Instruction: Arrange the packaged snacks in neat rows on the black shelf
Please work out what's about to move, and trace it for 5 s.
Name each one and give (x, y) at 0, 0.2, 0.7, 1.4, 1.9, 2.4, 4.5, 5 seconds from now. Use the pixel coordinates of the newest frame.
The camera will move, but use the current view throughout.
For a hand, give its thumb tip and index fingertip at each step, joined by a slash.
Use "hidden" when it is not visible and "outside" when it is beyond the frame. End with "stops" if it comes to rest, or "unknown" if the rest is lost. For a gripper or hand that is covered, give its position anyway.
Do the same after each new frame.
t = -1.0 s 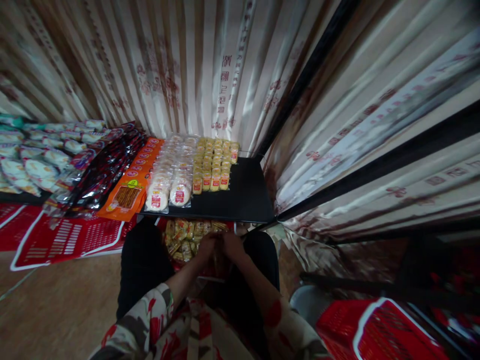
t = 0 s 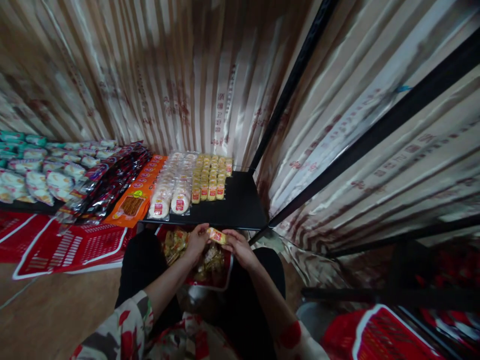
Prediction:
small yellow snack packet with red label: (217, 236) (219, 232) (231, 197) (232, 176) stops
left hand: (210, 234)/(209, 226) (217, 227)/(221, 216) (232, 199)/(233, 190) (236, 179)/(233, 178) (235, 178)/(233, 176) (243, 177)/(244, 173) (207, 239)/(206, 234) (204, 239)/(203, 232)
right hand: (225, 237)/(223, 234) (228, 234)/(226, 233) (234, 199)/(233, 194) (235, 175)/(234, 173) (233, 174)/(232, 173) (233, 178)/(234, 176) (216, 244)/(209, 239) (213, 247)/(212, 240)

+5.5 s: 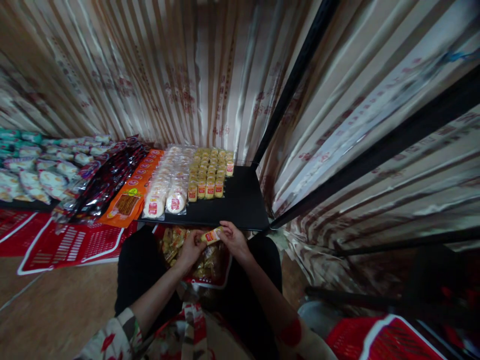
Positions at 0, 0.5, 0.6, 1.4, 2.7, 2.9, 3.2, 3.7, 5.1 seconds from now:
small yellow snack packet with red label: (212, 236) (221, 221) (226, 216) (237, 189) (232, 173) stops
left hand: (205, 242)/(204, 235) (219, 226)/(213, 223) (224, 220)/(219, 219) (237, 204)/(239, 194) (239, 177)/(235, 174) (239, 177)/(236, 173) unknown
right hand: (218, 232)/(219, 224) (226, 221)/(229, 214) (231, 215)/(233, 208) (240, 189)/(242, 186) (234, 173)/(234, 170) (233, 172)/(234, 171) (233, 174)/(233, 172) (235, 183)/(236, 176) (211, 254)/(209, 246)

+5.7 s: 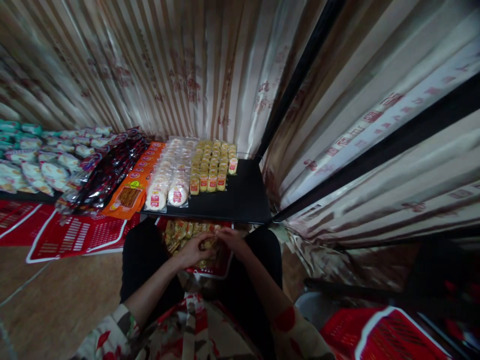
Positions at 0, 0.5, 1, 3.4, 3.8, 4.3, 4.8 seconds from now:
small yellow snack packet with red label: (213, 234) (216, 224) (229, 210) (232, 169) stops
left hand: (214, 252)/(215, 238) (210, 221)/(211, 216) (228, 202)/(229, 198) (239, 182)/(238, 175) (235, 197)/(238, 190) (207, 247)/(211, 243) (208, 261)/(208, 259)
right hand: (216, 232)/(216, 236) (227, 221)/(226, 232) (233, 215)/(234, 201) (238, 178)/(239, 168) (237, 191)/(234, 184) (215, 243)/(208, 239) (214, 249)/(211, 248)

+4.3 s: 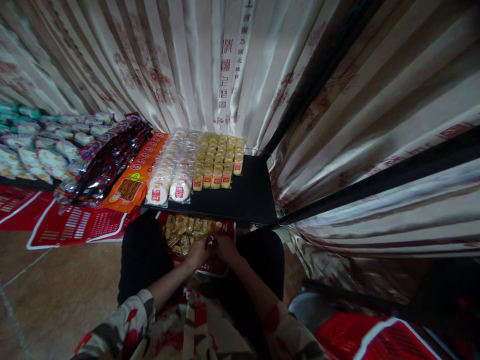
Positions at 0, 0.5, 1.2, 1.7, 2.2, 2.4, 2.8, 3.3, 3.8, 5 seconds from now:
small yellow snack packet with red label: hidden hidden (205, 239) (209, 229) (231, 209) (241, 195) (244, 173) (239, 168) stops
left hand: (208, 245)/(211, 241) (208, 258)/(208, 256) (201, 240)/(199, 238) (202, 224)/(201, 224) (226, 199)/(227, 201) (236, 188)/(237, 186) (243, 183)/(245, 180) (244, 184)/(243, 175) (244, 184)/(243, 175) (183, 237)/(188, 231)
right hand: (216, 241)/(208, 237) (214, 247)/(211, 245) (212, 241)/(209, 231) (218, 232)/(215, 226) (229, 218)/(232, 207) (240, 200)/(243, 194) (245, 182)/(247, 175) (244, 178)/(247, 169) (241, 178)/(241, 167) (194, 234)/(189, 227)

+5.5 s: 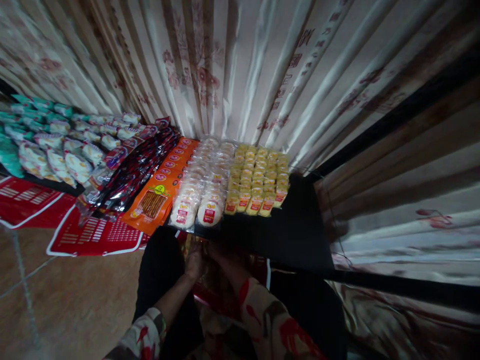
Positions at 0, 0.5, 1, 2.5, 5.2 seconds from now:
small yellow snack packet with red label: hidden hidden (219, 270) (276, 205) (276, 205)
left hand: (202, 258)/(206, 242) (202, 253)/(203, 237) (212, 278)/(216, 265) (288, 230)/(286, 216) (246, 270)/(236, 277)

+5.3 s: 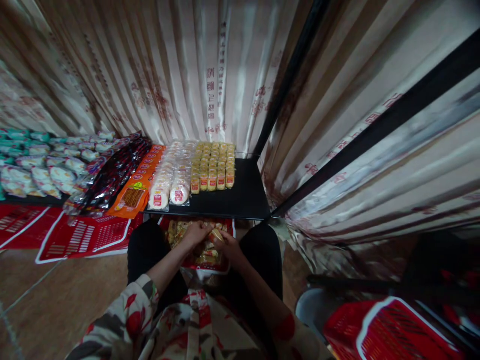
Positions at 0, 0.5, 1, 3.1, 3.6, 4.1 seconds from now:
small yellow snack packet with red label: (215, 233) (225, 226) (231, 215) (240, 153) stops
left hand: (212, 226)/(205, 233) (219, 221)/(212, 230) (228, 219)/(221, 229) unknown
right hand: (214, 239)/(212, 234) (229, 222)/(230, 217) (233, 214)/(233, 210) (243, 153)/(243, 152) unknown

